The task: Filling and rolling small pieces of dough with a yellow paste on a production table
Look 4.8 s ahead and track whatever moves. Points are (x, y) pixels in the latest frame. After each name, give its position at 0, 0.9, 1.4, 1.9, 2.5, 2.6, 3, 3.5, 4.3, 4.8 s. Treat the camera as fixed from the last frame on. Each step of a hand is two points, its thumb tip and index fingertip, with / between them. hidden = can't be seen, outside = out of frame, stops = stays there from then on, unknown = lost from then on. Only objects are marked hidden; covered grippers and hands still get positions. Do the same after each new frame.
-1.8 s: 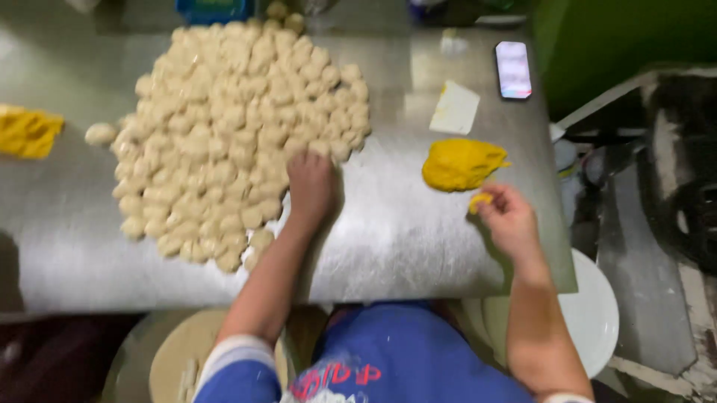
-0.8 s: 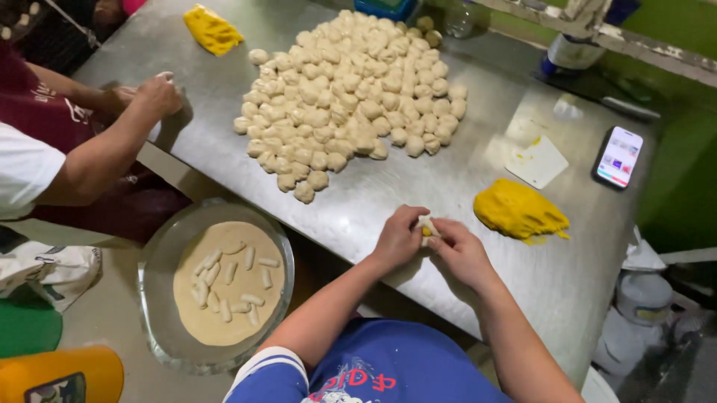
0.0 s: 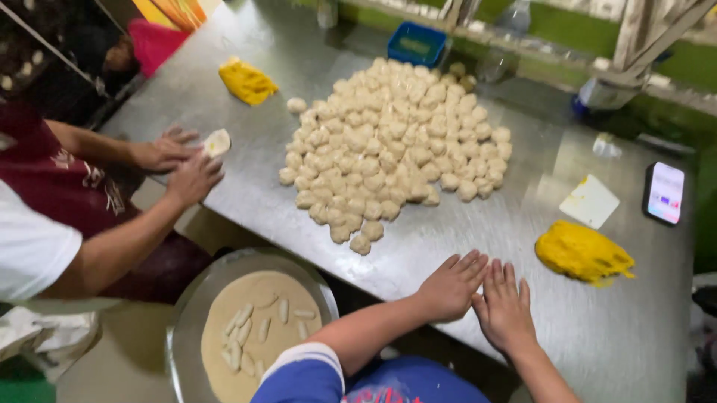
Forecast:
pale dough piece: (481, 287) (491, 277) (486, 282) (487, 276) (493, 325) (420, 316) hidden hidden hidden hidden
pale dough piece: (467, 190) (467, 190) (467, 190) (467, 190) (467, 190) (467, 190) (467, 190) (499, 260) (531, 297) (482, 274)
small yellow paste piece: hidden hidden hidden hidden hidden hidden (612, 279) (619, 290) (530, 305) (481, 271)
left hand: (478, 296)/(488, 264) (489, 320)/(485, 304) (486, 278)/(474, 273) (480, 278)/(475, 264) (492, 330)/(491, 313) (420, 322)/(419, 320) (416, 246)/(411, 232) (501, 262)/(499, 259) (526, 299)/(536, 286) (476, 268)/(487, 257)
right hand: (476, 298)/(491, 269) (486, 329)/(486, 307) (481, 282)/(497, 283) (487, 279)/(501, 263) (608, 272)/(625, 271) (604, 264)/(622, 262) (613, 279)/(627, 273) (619, 286)/(627, 281) (539, 306)/(534, 285) (492, 277)/(493, 263)

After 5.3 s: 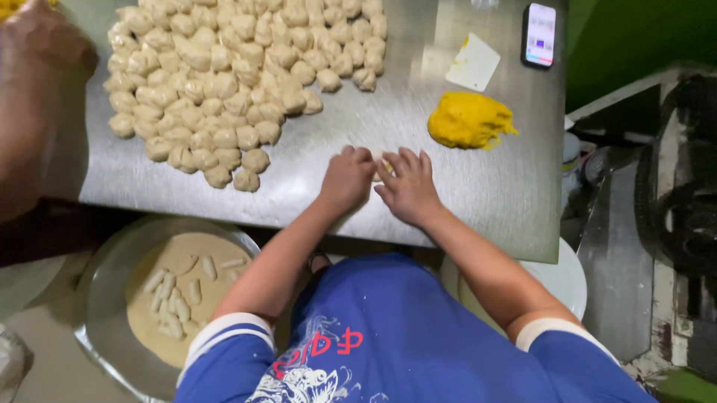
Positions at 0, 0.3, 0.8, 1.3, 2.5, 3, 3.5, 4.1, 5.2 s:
pale dough piece: (381, 170) (382, 180) (376, 167) (376, 173) (398, 191) (196, 274) hidden hidden hidden
pale dough piece: hidden hidden (291, 97) (291, 97) (291, 97) (291, 97) (288, 81) (414, 176) (377, 163)
small yellow paste piece: hidden hidden hidden hidden hidden hidden (488, 143) (411, 187) hidden
left hand: (376, 175)/(372, 173) (386, 185)/(382, 161) (384, 203)/(378, 188) (373, 165)/(369, 151) (427, 201)/(395, 162) (238, 258)/(202, 243) (307, 101)/(303, 102) (402, 168)/(410, 173) (375, 190)/(367, 152)
right hand: (381, 189)/(379, 167) (379, 197)/(385, 162) (393, 208)/(386, 189) (377, 170)/(381, 152) (488, 172)/(491, 174) (507, 132)/(511, 136) (493, 145)/(497, 134) (416, 182)/(415, 174) (389, 187)/(397, 155)

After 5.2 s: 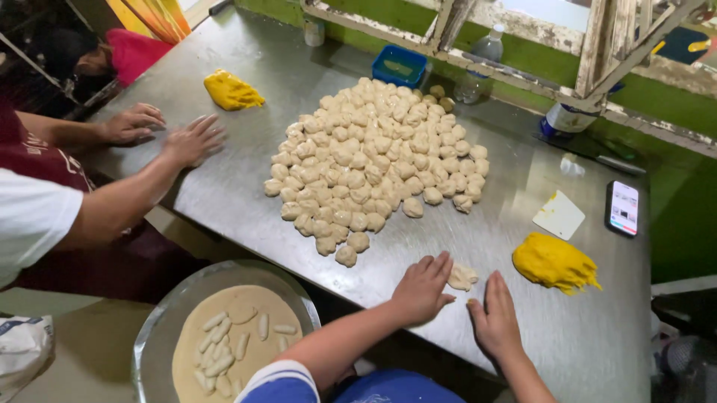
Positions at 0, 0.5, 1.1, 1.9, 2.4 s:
pale dough piece: (460, 276) (462, 277) (459, 279) (464, 287) (442, 316)
left hand: (455, 300)/(455, 265) (464, 306)/(461, 305) (456, 280)/(451, 276) (468, 278)/(453, 262) (441, 321)/(439, 314)
right hand: (466, 302)/(478, 275) (468, 310)/(465, 293) (470, 282)/(470, 266) (472, 296)/(478, 269) (501, 291)/(497, 292)

